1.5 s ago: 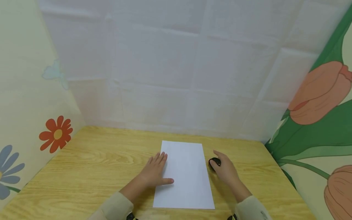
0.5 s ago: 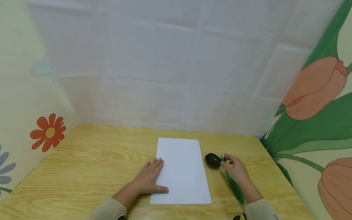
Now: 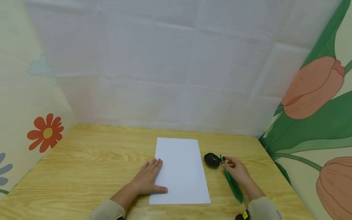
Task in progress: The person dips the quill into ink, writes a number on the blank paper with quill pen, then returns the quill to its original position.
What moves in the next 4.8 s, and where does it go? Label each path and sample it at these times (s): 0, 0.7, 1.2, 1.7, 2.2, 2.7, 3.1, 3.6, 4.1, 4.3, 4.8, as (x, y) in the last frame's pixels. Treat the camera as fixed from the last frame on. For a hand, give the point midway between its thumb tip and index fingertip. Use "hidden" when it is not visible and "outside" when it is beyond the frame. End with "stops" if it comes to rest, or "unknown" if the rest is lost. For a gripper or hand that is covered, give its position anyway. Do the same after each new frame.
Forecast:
green feather quill pen: (231, 181) (232, 181) (232, 181) (232, 180) (228, 178) (224, 178) (220, 177) (218, 174) (229, 151) (229, 147) (228, 148)
right hand: (218, 162) (218, 163) (218, 163) (218, 161) (216, 158) (213, 157) (214, 156) (214, 157) (214, 155) (213, 156) (212, 157)

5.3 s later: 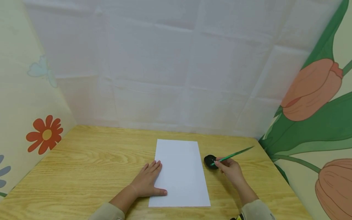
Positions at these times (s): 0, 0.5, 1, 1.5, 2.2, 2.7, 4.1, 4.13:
green feather quill pen: (232, 156) (234, 159) (233, 159) (231, 156) (228, 155) (217, 153) (203, 148) (203, 148)
right hand: (210, 161) (209, 161) (209, 160) (209, 160) (205, 157) (193, 154) (183, 149) (183, 149)

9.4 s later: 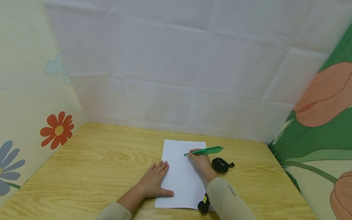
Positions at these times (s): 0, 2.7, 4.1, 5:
green feather quill pen: (204, 152) (201, 153) (199, 154) (198, 156)
right hand: (183, 154) (179, 157) (177, 159) (176, 161)

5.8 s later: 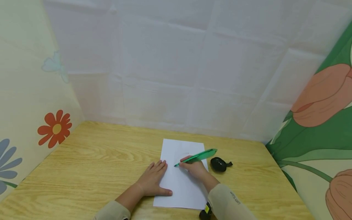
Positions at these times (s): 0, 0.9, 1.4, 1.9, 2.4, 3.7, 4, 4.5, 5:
green feather quill pen: (196, 158) (196, 160) (196, 160) (196, 161) (197, 162) (198, 165) (199, 166) (200, 167) (201, 168)
right hand: (174, 163) (173, 165) (173, 167) (174, 168) (174, 170) (175, 174) (176, 175) (176, 176) (177, 177)

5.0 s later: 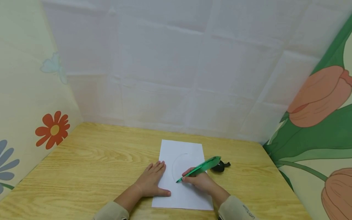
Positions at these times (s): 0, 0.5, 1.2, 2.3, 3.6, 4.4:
green feather quill pen: (200, 169) (200, 170) (202, 171) (205, 172) (209, 171) (211, 169)
right hand: (176, 178) (177, 179) (179, 180) (182, 181) (186, 181) (189, 178)

